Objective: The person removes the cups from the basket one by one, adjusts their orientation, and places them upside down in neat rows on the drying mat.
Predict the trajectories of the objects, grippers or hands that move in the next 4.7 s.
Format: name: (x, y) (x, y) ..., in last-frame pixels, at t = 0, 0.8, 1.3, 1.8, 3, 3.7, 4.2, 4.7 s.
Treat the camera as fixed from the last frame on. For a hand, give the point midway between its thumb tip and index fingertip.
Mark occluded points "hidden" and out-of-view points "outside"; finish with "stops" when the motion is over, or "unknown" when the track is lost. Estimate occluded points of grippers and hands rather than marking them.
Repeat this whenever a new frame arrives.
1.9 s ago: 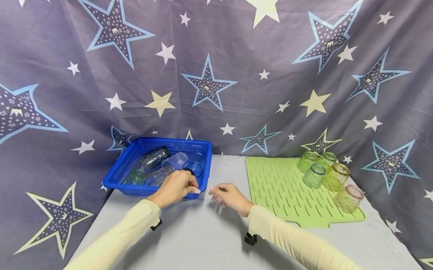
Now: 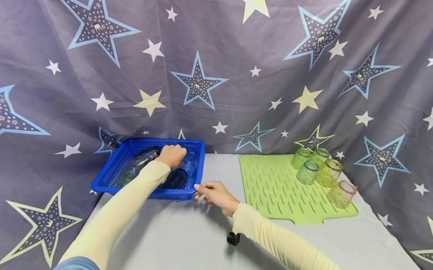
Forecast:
large blue-tinted clear cup: (189, 162) (184, 156) (181, 161) (182, 161) (197, 168) (208, 174) (225, 172) (248, 178)
left hand: (177, 159) (167, 151) (166, 157) (167, 158) (181, 166) (188, 183) (188, 193) (188, 193)
right hand: (190, 189) (190, 188) (189, 189) (189, 189) (202, 177) (215, 167) (229, 165) (252, 166)

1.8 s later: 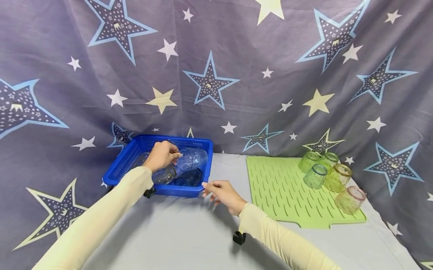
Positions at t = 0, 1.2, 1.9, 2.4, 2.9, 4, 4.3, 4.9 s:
large blue-tinted clear cup: (192, 159) (207, 166) (217, 172) (234, 171) (257, 179) (311, 195) (320, 197) (327, 196)
left hand: (176, 156) (190, 164) (197, 181) (197, 190) stops
right hand: (198, 186) (210, 175) (224, 166) (238, 164) (260, 167) (308, 181) (314, 183) (322, 184)

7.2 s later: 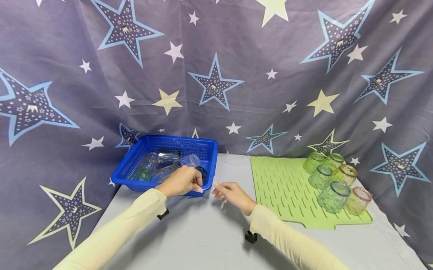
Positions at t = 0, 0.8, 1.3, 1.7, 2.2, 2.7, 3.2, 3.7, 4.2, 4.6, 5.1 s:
small amber-tinted clear cup: (150, 161) (150, 161) (150, 161) (154, 161) (153, 157) (150, 154) (156, 149) (172, 151) (192, 158) (201, 166) (208, 169)
left hand: (197, 189) (160, 163) (140, 163) (142, 160) (141, 156) (134, 149) (141, 145) (157, 149) (176, 158) (185, 164) (193, 167)

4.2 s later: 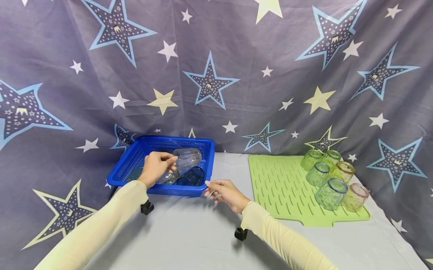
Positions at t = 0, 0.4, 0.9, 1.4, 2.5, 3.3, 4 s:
small amber-tinted clear cup: (187, 158) (196, 166) (204, 169) (211, 173) (235, 167) (267, 161) (290, 162)
left hand: (172, 158) (182, 164) (189, 167) (196, 171) (199, 188) (197, 191) (196, 190)
right hand: (200, 185) (200, 185) (204, 182) (215, 168) (237, 162) (267, 153) (288, 154)

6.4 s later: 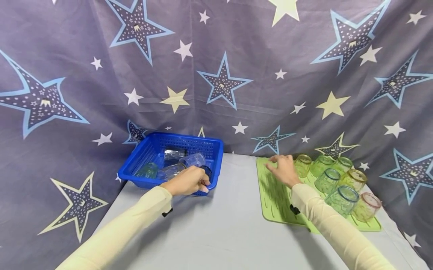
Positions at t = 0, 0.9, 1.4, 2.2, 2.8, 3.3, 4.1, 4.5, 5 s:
large amber-tinted clear cup: (172, 172) (172, 172) (176, 175) (170, 170) (169, 169) (169, 172) (169, 169) (171, 162) (181, 158)
left hand: (204, 187) (202, 188) (181, 174) (158, 164) (156, 166) (156, 168) (153, 162) (155, 156) (165, 155)
right hand: (261, 162) (209, 187) stops

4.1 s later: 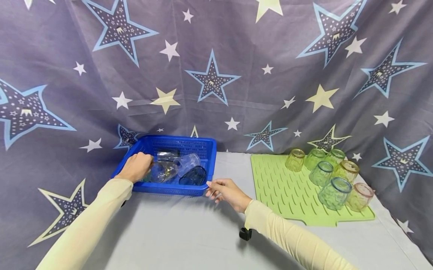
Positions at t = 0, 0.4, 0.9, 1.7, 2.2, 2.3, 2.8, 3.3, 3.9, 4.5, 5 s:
large amber-tinted clear cup: (163, 171) (164, 164) (175, 159) (192, 165) (201, 172) (204, 173) (206, 174) (218, 168) (234, 170) (257, 174) (277, 175)
left hand: (146, 165) (148, 159) (158, 157) (175, 164) (184, 169) (186, 170) (189, 171) (198, 183) (201, 188) stops
right hand: (201, 186) (201, 186) (201, 185) (202, 185) (211, 170) (211, 169) (211, 169) (223, 162) (239, 162) (258, 163) (276, 163)

